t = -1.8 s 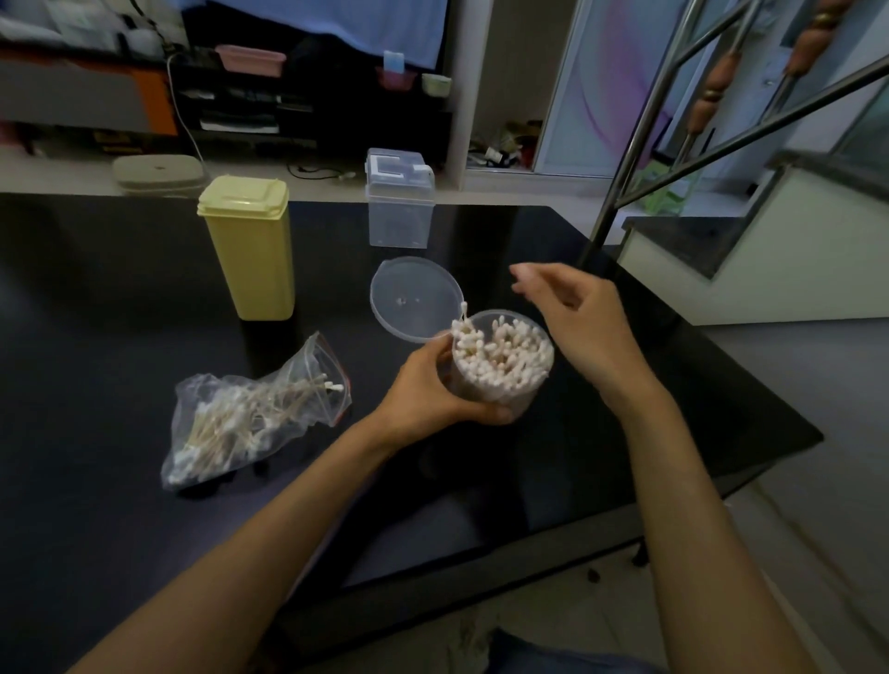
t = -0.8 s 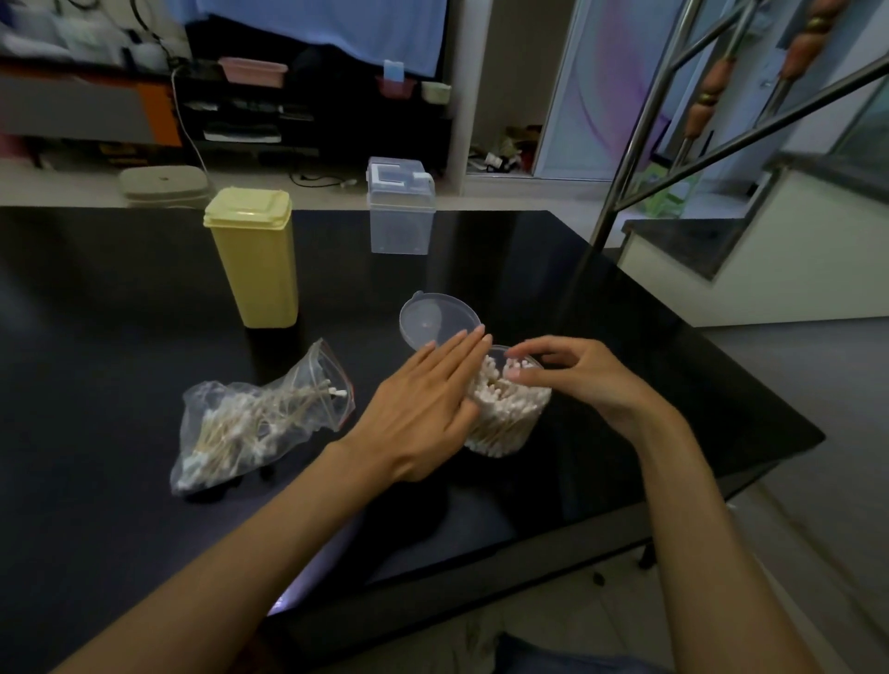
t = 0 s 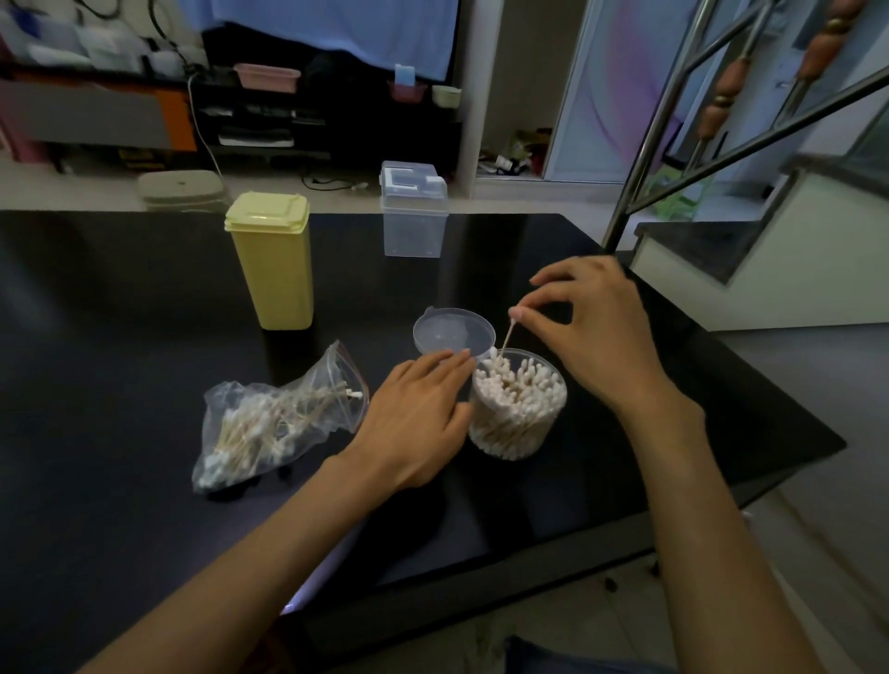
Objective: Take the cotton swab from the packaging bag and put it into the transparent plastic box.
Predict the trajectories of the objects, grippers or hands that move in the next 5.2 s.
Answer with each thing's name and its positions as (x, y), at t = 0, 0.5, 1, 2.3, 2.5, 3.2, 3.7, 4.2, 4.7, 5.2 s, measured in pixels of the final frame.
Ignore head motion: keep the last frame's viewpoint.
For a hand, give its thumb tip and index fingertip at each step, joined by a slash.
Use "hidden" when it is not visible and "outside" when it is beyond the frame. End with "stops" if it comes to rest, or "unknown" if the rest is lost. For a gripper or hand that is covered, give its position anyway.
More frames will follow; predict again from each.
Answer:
clear zip bag of cotton swabs: (278, 421) (278, 421) (283, 422) (329, 444) (326, 445) (324, 442) (320, 435) (324, 419) (322, 410) (315, 407)
small bunch of cotton swabs: hidden hidden hidden hidden hidden hidden (362, 416) (374, 396) (379, 392) (382, 377)
single wooden cotton swab: (507, 336) (483, 369) hidden hidden hidden hidden hidden hidden hidden hidden
left hand: (468, 397)/(478, 345) (447, 399)/(471, 348) (240, 392)/(191, 400) (324, 460)/(298, 404) (321, 456)/(303, 409) (324, 448)/(309, 413) (316, 442)/(310, 413) (331, 410)/(332, 392) (309, 388)/(318, 391) (297, 382)/(245, 334)
right hand: (512, 304)/(514, 295) (478, 367)/(488, 355) (372, 368)/(361, 369) (375, 489)/(360, 434) (359, 476)/(347, 444) (350, 461)/(340, 468) (352, 445)/(339, 443) (350, 388)/(340, 407) (357, 384)/(359, 398) (375, 361)/(380, 375)

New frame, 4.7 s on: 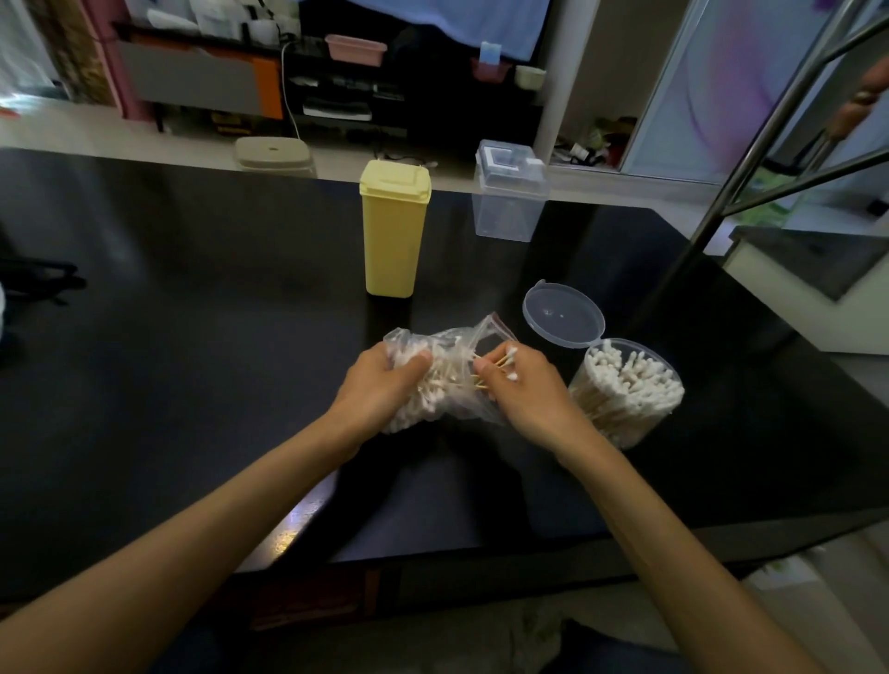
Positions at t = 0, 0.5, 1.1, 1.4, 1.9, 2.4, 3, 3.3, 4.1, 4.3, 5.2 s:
small bunch of cotton swabs: (496, 366) (499, 351) (606, 314) (664, 325) (685, 327) (681, 323) (702, 322) (706, 319) (711, 320) (717, 320) (650, 330)
left hand: (435, 352)/(433, 357) (418, 346)/(371, 295) (567, 246)/(556, 313) (663, 273)/(627, 333) (650, 299)/(660, 331) (659, 276)/(657, 315) (703, 285)/(686, 310) (701, 287)/(698, 324) (676, 303)/(684, 336) (658, 277)/(642, 306) (645, 391)/(631, 350)
right hand: (476, 354)/(476, 368) (495, 335)/(496, 350) (600, 300)/(591, 316) (645, 301)/(626, 319) (703, 287)/(682, 304) (720, 293)/(675, 304) (719, 287)/(681, 309) (733, 277)/(716, 308) (732, 277)/(718, 313) (743, 279)/(725, 309) (647, 293)/(654, 326)

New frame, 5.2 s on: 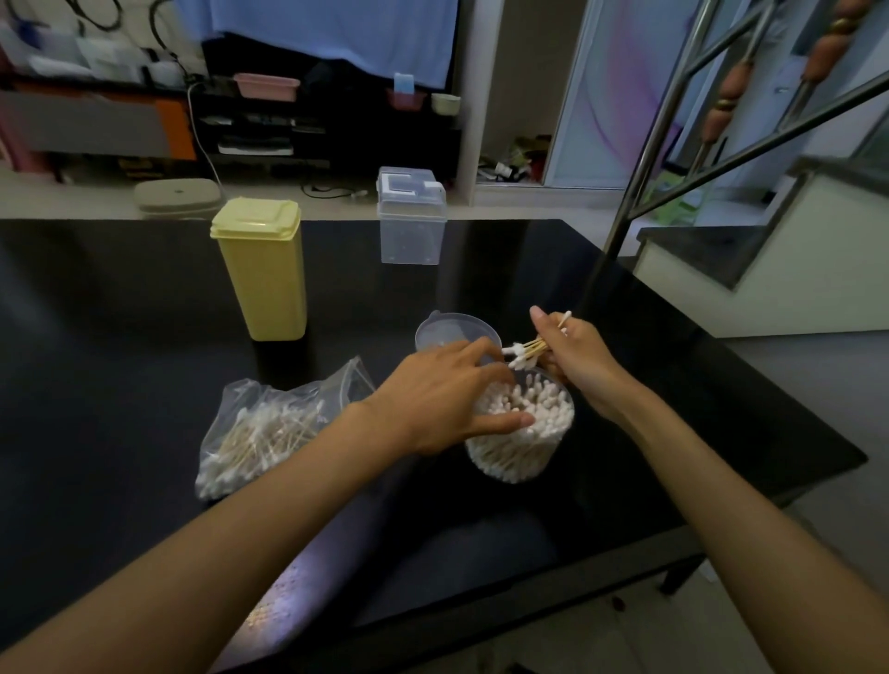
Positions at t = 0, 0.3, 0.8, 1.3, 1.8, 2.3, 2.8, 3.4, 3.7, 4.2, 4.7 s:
clear zip bag of cotton swabs: (278, 431) (278, 431) (278, 431) (278, 431) (278, 431) (278, 431) (278, 431) (278, 431) (278, 431) (270, 436) (311, 452)
small bunch of cotton swabs: (536, 346) (534, 349) (527, 366) (523, 383) (528, 379) (525, 382) hidden hidden hidden hidden hidden
single wooden cotton swab: hidden hidden hidden hidden (547, 387) (556, 363) (534, 377) hidden hidden hidden hidden
left hand: (529, 414)/(519, 369) (523, 420)/(514, 374) (523, 420)/(512, 368) (525, 420)/(514, 378) (516, 346)/(530, 316) (534, 348)/(537, 334) (513, 353)/(532, 331) (517, 411)/(530, 359) (509, 399)/(517, 353) (226, 389)/(200, 400) (269, 448)/(263, 442)
right hand: (530, 309)/(540, 342) (519, 306)/(542, 335) (495, 346)/(520, 345) (499, 349)/(478, 321) (554, 383)/(542, 372) (563, 347)/(557, 340) (545, 371)/(541, 346) (559, 395)/(554, 351) (531, 392)/(527, 355) (323, 424)/(344, 404) (378, 453)/(374, 450)

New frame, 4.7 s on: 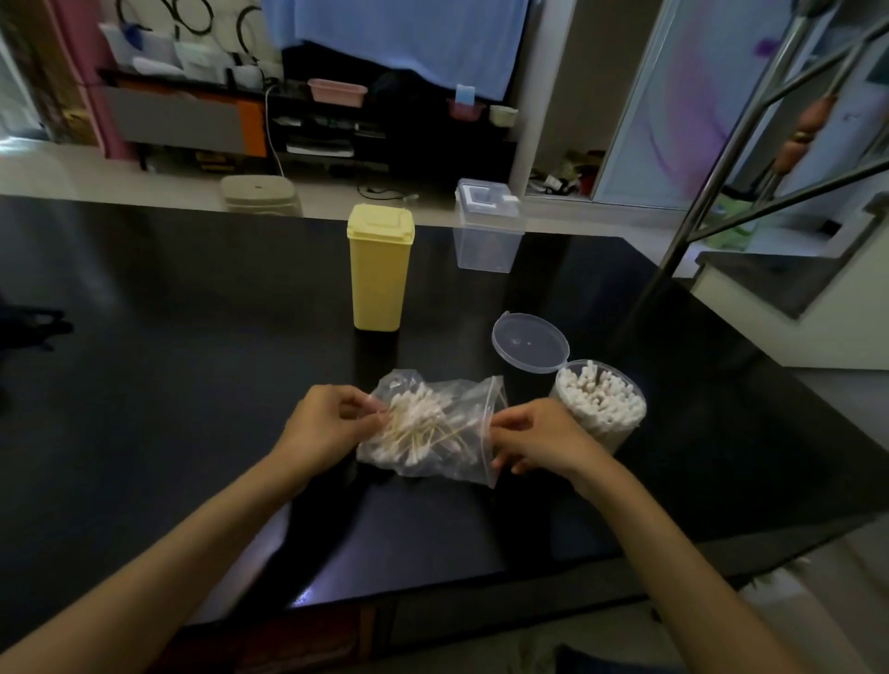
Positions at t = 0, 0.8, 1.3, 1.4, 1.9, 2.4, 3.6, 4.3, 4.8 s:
clear zip bag of cotton swabs: (431, 428) (454, 423) (461, 426) (459, 428) (457, 427) (445, 429) (441, 412) (436, 405) (414, 405)
small bunch of cotton swabs: hidden hidden hidden hidden hidden (477, 413) (470, 397) (494, 376) (524, 365)
left hand: (388, 422)/(386, 416) (421, 422)/(428, 411) (432, 407)/(448, 414) (450, 415)/(451, 421) (442, 417)/(442, 420) (425, 413)/(421, 423) (439, 413)/(440, 412) (428, 403)/(424, 403) (414, 394)/(367, 417)
right hand: (482, 436)/(474, 434) (459, 407)/(461, 413) (454, 417)/(453, 416) (448, 427)/(451, 426) (444, 425)/(441, 400) (448, 423)/(445, 418) (468, 399)/(473, 397) (491, 353)/(493, 374) (529, 341)/(522, 370)

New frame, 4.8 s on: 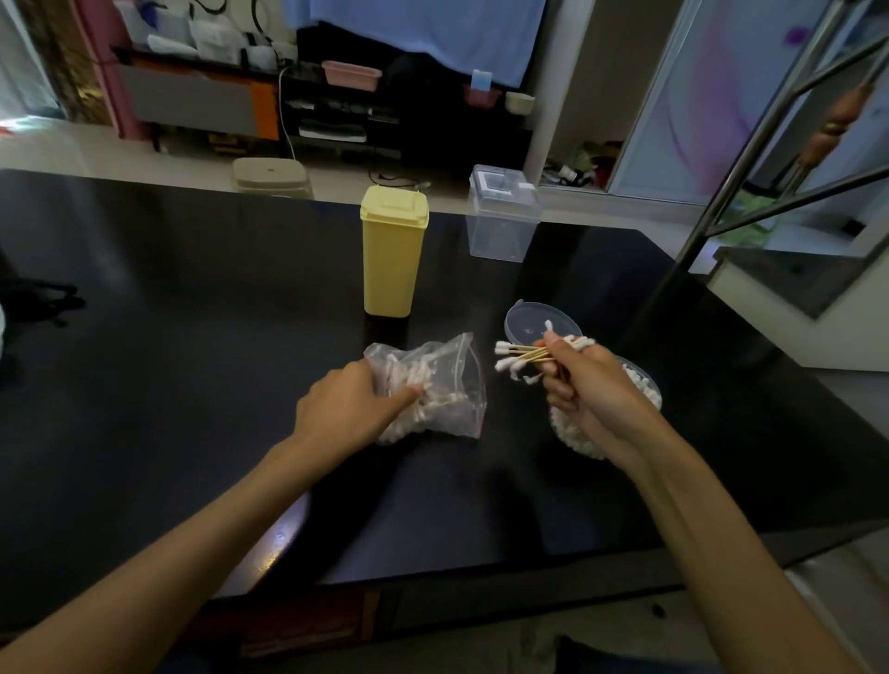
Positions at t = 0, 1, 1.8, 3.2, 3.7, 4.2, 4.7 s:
clear zip bag of cotton swabs: (425, 391) (439, 378) stops
small bunch of cotton swabs: (539, 354) (655, 352) (632, 327) (652, 339) (643, 343) (688, 348) (684, 362)
left hand: (424, 381)/(377, 402) (645, 330)/(638, 389) (626, 307)/(599, 364) (637, 323)/(632, 363) (621, 314)/(627, 353) (616, 309)/(611, 328) (636, 421)/(621, 352)
right hand: (544, 330)/(536, 359) (653, 331)/(644, 351) (640, 339)/(617, 322) (676, 304)/(683, 293) (675, 304)/(654, 332) (712, 307)/(688, 336) (705, 326)/(683, 350)

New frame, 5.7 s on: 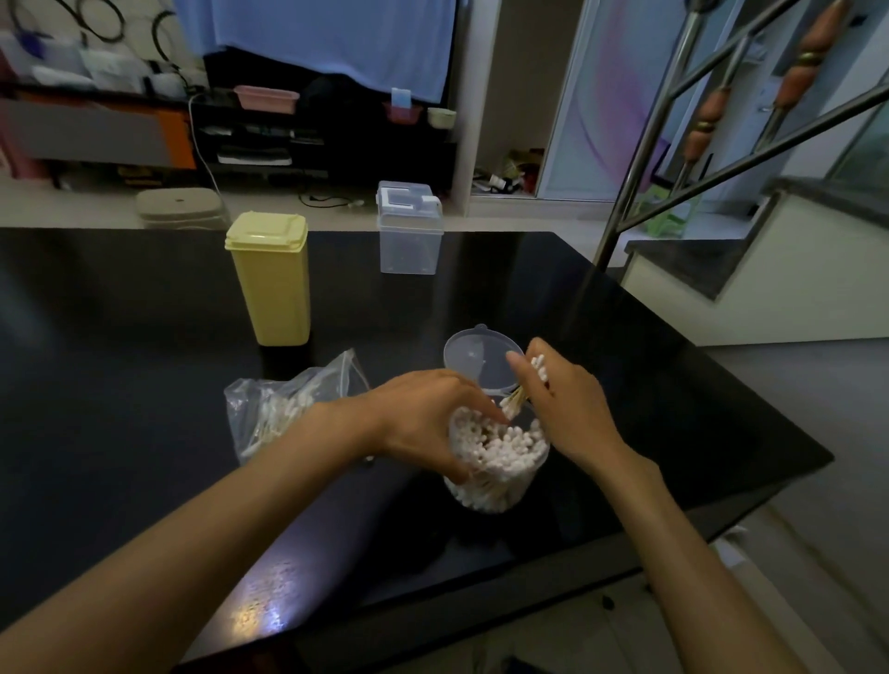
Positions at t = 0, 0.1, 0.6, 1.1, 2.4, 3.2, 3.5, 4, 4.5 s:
round clear plastic swab box with hinged lid: (496, 456) (496, 457) (495, 448) (499, 437) (487, 414) stops
clear zip bag of cotton swabs: (288, 404) (288, 404) (288, 404) (288, 404) (288, 404) (290, 423) (302, 417) (316, 450) (307, 437)
left hand: (476, 467)/(515, 408) (474, 466)/(514, 410) (488, 470)/(512, 396) (528, 454)/(502, 345) (477, 363)/(481, 334) (270, 422)/(260, 430) (270, 424)/(268, 425) (289, 448)/(308, 448) (303, 416)/(313, 430)
right hand: (512, 352)/(523, 380) (501, 363)/(511, 385) (500, 380)/(494, 348) (514, 365)/(509, 362) (536, 338)/(524, 360) (344, 426)/(344, 427) (380, 411)/(367, 408) (338, 465)/(327, 438) (331, 451)/(336, 424)

